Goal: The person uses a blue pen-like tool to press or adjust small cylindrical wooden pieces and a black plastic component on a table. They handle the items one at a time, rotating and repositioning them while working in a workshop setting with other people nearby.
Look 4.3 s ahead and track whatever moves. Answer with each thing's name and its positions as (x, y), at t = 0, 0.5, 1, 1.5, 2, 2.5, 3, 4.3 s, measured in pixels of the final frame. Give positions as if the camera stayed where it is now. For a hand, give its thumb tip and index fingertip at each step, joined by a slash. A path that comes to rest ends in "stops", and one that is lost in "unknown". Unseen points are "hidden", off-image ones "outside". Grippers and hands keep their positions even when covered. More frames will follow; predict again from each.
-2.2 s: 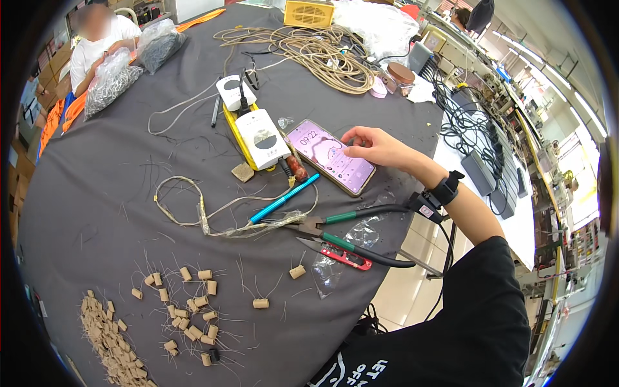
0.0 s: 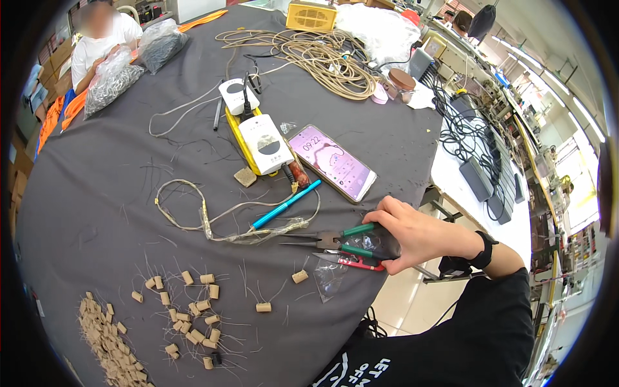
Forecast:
green-handled pliers: (348, 242) (384, 177) (368, 137) (374, 145) stops
blue corded soldering pen: (286, 204) (286, 204) (286, 204) (286, 203) (286, 203) (340, 163) (281, 152) (289, 164)
right hand: (389, 261)/(373, 220) (414, 204)/(404, 162) (386, 157)/(381, 131) (319, 215)/(303, 203) (301, 212)/(295, 199) (349, 157)/(352, 148) (284, 127)/(267, 136) (273, 162)/(258, 159)

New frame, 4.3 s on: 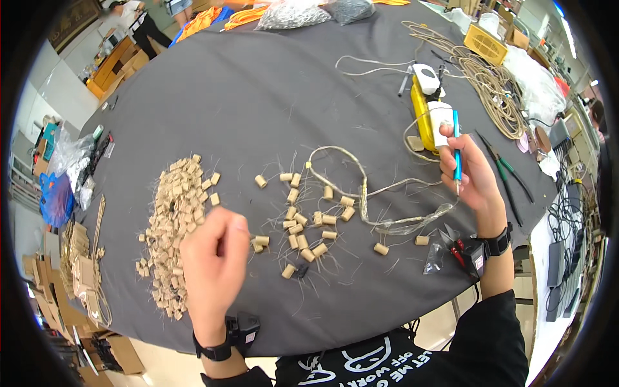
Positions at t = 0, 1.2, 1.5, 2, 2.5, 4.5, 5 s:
blue corded soldering pen: (457, 150) (417, 126) (452, 135) (482, 142) (470, 123) (436, 135) (432, 134)
left hand: (239, 219)/(235, 237) (260, 240)/(250, 252) (334, 277)/(325, 278) (274, 211)/(264, 217) (269, 222)/(256, 226) unknown
right hand: (453, 140)/(441, 133) (419, 141)/(421, 117) (420, 154)/(435, 123) (485, 130)/(480, 113) (471, 120)/(464, 108) (435, 135)/(429, 124) (433, 134)/(426, 122)

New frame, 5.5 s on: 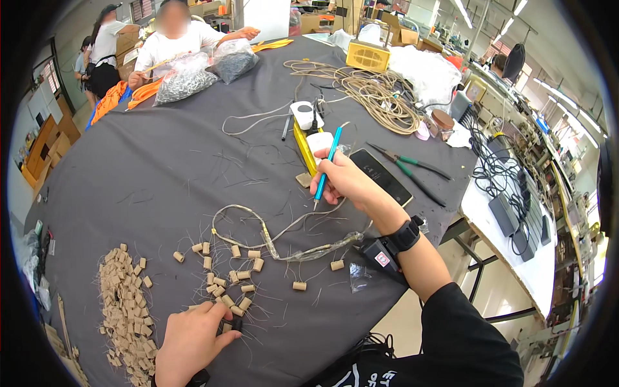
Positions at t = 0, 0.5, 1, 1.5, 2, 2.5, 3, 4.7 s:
blue corded soldering pen: (328, 164) (330, 165) (289, 186) (185, 252) (204, 233) (228, 228) (230, 232) (263, 181)
small black plastic cylinder: (237, 324) (245, 325) (195, 285) (153, 284) (188, 264) (204, 254) (210, 263) (173, 277)
left hand: (239, 337)/(224, 322) (248, 333)/(234, 324) (194, 294)/(193, 289) (139, 288)/(166, 286) (184, 270)/(191, 251) (176, 266)/(207, 254) (174, 270)/(203, 255) (151, 273)/(193, 272)
right hand: (323, 164)/(316, 161) (326, 167)/(319, 157) (275, 193)/(271, 184) (181, 311)/(154, 258) (205, 281)/(193, 246) (213, 273)/(197, 235) (221, 284)/(199, 245) (226, 211)/(209, 162)

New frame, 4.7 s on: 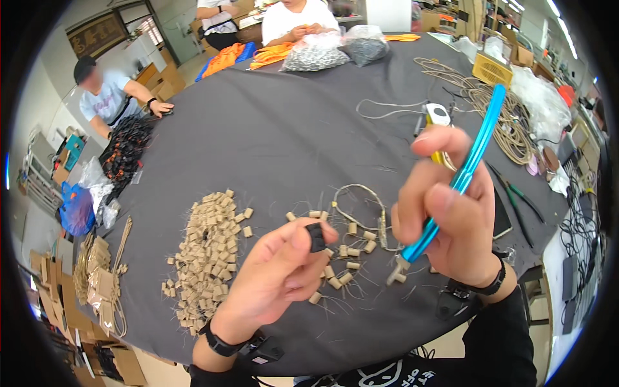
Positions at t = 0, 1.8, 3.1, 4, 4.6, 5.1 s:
blue corded soldering pen: (462, 179) (391, 190) (393, 205) (451, 232) (459, 229) (465, 157)
small black plastic cylinder: (315, 237) (332, 248) (337, 256) (336, 258) (340, 256) (322, 223)
left hand: (301, 228)/(337, 237) (309, 237)/(338, 236) (314, 245)/(349, 253) (310, 255)/(349, 247) (323, 246)/(358, 243) (302, 217)/(341, 222)
right hand: (432, 194)/(409, 146) (353, 252)/(353, 229) (371, 234)/(365, 228) (487, 246)/(478, 195) (480, 231)/(475, 191) (471, 129)/(454, 131)

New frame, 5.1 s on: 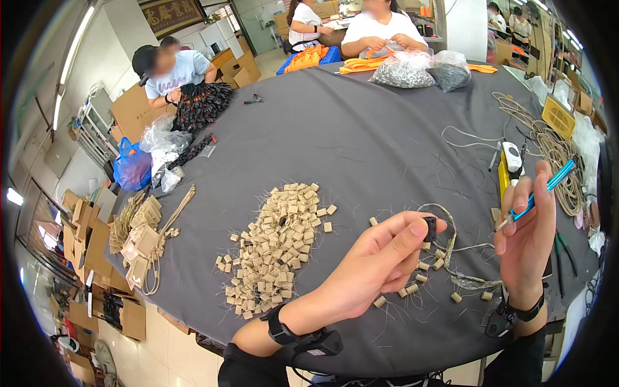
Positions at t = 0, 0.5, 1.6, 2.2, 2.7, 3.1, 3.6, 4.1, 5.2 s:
small black plastic cylinder: (429, 228) (442, 242) (451, 243) (448, 246) (455, 246) (452, 243) (456, 245) (454, 247) (444, 238)
left hand: (419, 219)/(441, 230) (438, 236)/(447, 244) (446, 247)/(451, 245) (446, 249)/(452, 246) (450, 251)/(454, 250) (449, 249)/(454, 246) (451, 251)/(455, 248) (451, 253)/(455, 250) (443, 241)/(450, 240)
right hand: (547, 172)/(535, 171) (559, 172)/(545, 176) (555, 172)/(542, 183) (553, 173)/(538, 175) (554, 176)/(535, 162) (551, 174)/(532, 162) (548, 175)/(531, 167) (549, 174)/(531, 164) (556, 174)/(544, 185)

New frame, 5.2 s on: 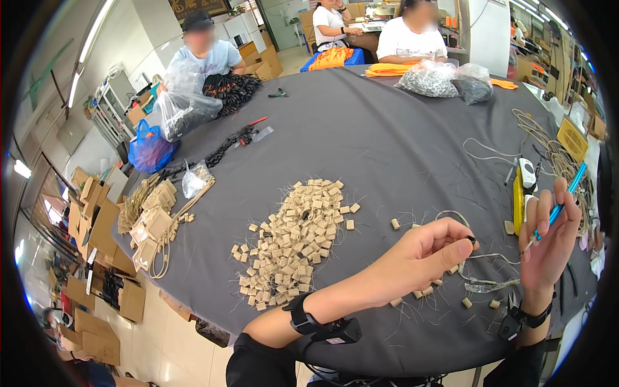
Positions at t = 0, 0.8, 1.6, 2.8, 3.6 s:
blue corded soldering pen: (560, 205) (565, 207) (567, 207) (553, 213) (552, 245)
small black plastic cylinder: (470, 240) (470, 241) (468, 236) (454, 238) (457, 251)
left hand: (471, 241)/(474, 243) (469, 242)/(472, 243) (468, 237)/(469, 239) (445, 225)/(460, 240) (451, 233)/(461, 255)
right hand: (570, 191)/(559, 200) (575, 191)/(564, 201) (577, 192)/(565, 200) (549, 210)/(548, 198) (535, 244)/(556, 224)

